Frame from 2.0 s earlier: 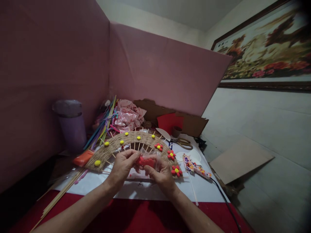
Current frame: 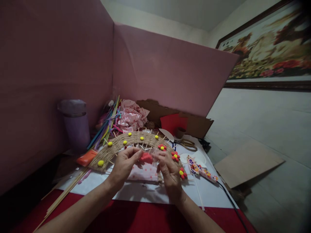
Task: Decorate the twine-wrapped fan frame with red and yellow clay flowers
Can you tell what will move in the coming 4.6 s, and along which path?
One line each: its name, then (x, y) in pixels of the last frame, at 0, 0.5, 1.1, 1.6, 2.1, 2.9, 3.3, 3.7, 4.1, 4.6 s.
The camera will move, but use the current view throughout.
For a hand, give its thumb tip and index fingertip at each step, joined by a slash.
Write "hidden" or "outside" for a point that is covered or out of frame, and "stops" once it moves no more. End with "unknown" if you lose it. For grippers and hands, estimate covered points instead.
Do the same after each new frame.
red clay lump: (146, 158) (145, 161) (146, 166) (147, 165) (153, 156) (148, 160) (151, 156) (149, 158) (150, 158) (145, 157)
small clear plastic bag: (148, 156) (147, 159) (146, 164) (148, 162) (152, 156) (149, 158) (151, 156) (149, 157) (151, 157) (146, 155)
left hand: (144, 151)/(145, 156) (144, 152)/(143, 158) (145, 156)/(146, 159) (146, 157)/(147, 160) (144, 151)/(144, 157) (143, 151)/(140, 158) (149, 156)/(147, 155) (147, 154)/(145, 157) (147, 154)/(146, 158) (141, 152)/(142, 160)
right hand: (159, 162)/(152, 156) (152, 166)/(146, 158) (147, 171)/(142, 163) (148, 169)/(143, 165) (156, 159)/(153, 161) (155, 162)/(151, 158) (158, 158)/(154, 161) (154, 162)/(150, 157) (155, 160)/(150, 162) (155, 166)/(150, 162)

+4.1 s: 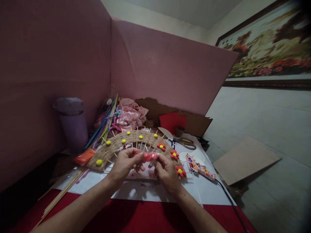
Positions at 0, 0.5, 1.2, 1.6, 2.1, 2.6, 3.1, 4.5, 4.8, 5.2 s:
red clay lump: (149, 157) (143, 156) (145, 157) (145, 158) (146, 156) (147, 157) (148, 161) (145, 174) (147, 174) (143, 177)
small clear plastic bag: (149, 156) (145, 154) (146, 156) (146, 157) (147, 155) (148, 157) (149, 160) (148, 170) (148, 169) (146, 173)
left hand: (146, 153)/(145, 157) (140, 150)/(140, 159) (146, 155)/(144, 150) (146, 155)/(143, 157) (145, 153)/(142, 156) (146, 155)/(144, 157) (149, 159)/(147, 159) (144, 167)/(144, 173) stops
right hand: (153, 159)/(149, 161) (153, 165)/(149, 161) (153, 163)/(150, 156) (156, 157)/(157, 163) (156, 157)/(153, 155) (150, 166)/(149, 157) (149, 167)/(148, 161) (147, 170)/(147, 172) (146, 173)/(146, 172) (147, 176)/(145, 174)

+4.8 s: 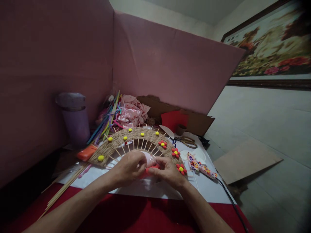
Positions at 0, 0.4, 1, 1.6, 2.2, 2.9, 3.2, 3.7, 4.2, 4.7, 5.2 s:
red clay lump: (148, 171) (144, 173) (146, 171) (148, 171) (152, 157) (151, 156) (152, 158) (146, 151) (145, 154) stops
small clear plastic bag: (150, 166) (147, 169) (148, 167) (150, 166) (153, 155) (153, 154) (154, 155) (147, 148) (146, 151) stops
left hand: (144, 165)/(144, 169) (146, 165)/(145, 169) (146, 162)/(145, 165) (148, 160)/(146, 164) (148, 158)/(147, 159) (147, 153)/(145, 153) (148, 155)/(145, 155) (141, 147)/(138, 145) (141, 148)/(139, 145) stops
right hand: (148, 170)/(147, 169) (149, 173)/(147, 171) (148, 171)/(146, 168) (145, 175)/(150, 172) (150, 162)/(148, 153) (151, 161)/(148, 150) (151, 164)/(151, 159) (156, 159)/(152, 150) (152, 162)/(150, 159) (155, 156)/(154, 159) (151, 162)/(147, 159)

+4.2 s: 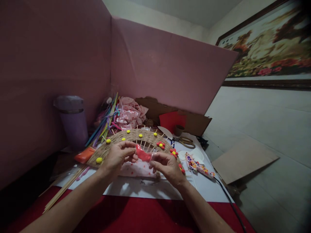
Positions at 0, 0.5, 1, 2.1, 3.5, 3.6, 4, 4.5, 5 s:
red clay lump: (143, 155) (145, 155) (144, 156) (150, 149) (147, 150) (147, 150) (148, 154) (147, 154) (150, 152)
left hand: (139, 149)/(137, 146) (141, 152)/(139, 149) (140, 150)/(138, 148) (140, 148)/(138, 148) (145, 159)/(147, 159) (146, 160)/(148, 159) (142, 159)/(145, 161) (144, 161)/(144, 165) (145, 160)/(147, 162)
right hand: (150, 163)/(148, 160) (153, 156)/(152, 160) (149, 163)/(146, 160) (156, 152)/(157, 155) (148, 159)/(149, 161) (148, 159)/(149, 160) (148, 160)/(149, 163) (148, 159)/(146, 155) (154, 156)/(152, 155)

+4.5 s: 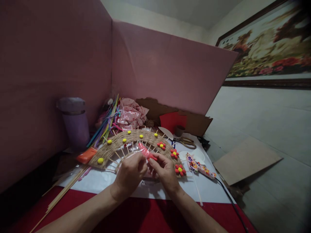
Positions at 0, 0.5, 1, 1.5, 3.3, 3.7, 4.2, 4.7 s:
red clay lump: (148, 154) (150, 152) (151, 155) (160, 147) hidden hidden (138, 151) hidden
small clear plastic bag: (142, 150) (143, 152) (139, 152) (132, 142) (145, 128) stops
left hand: (144, 161)/(144, 165) (145, 161)/(148, 162) (136, 145)/(134, 150) (125, 138)/(123, 141) (168, 145)/(173, 144) (161, 168)/(166, 157) (148, 145)/(142, 158) (148, 158)/(153, 146)
right hand: (149, 159)/(147, 155) (155, 156)/(152, 156) (154, 159)/(153, 158) (166, 151)/(162, 146) (159, 151)/(159, 168) (171, 148)/(150, 151) (158, 154)/(154, 157) (160, 137)/(160, 139)

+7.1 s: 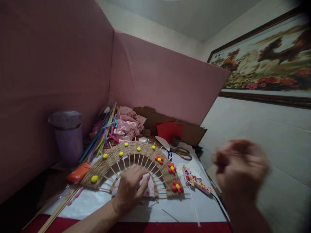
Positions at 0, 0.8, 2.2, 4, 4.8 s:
left hand: (147, 177)/(150, 176) (165, 231)/(157, 222) (158, 200)/(153, 209) (151, 181)/(150, 192) (143, 164)/(144, 164)
right hand: (213, 144)/(215, 145) (148, 147)/(147, 153) (235, 147)/(234, 148) unknown

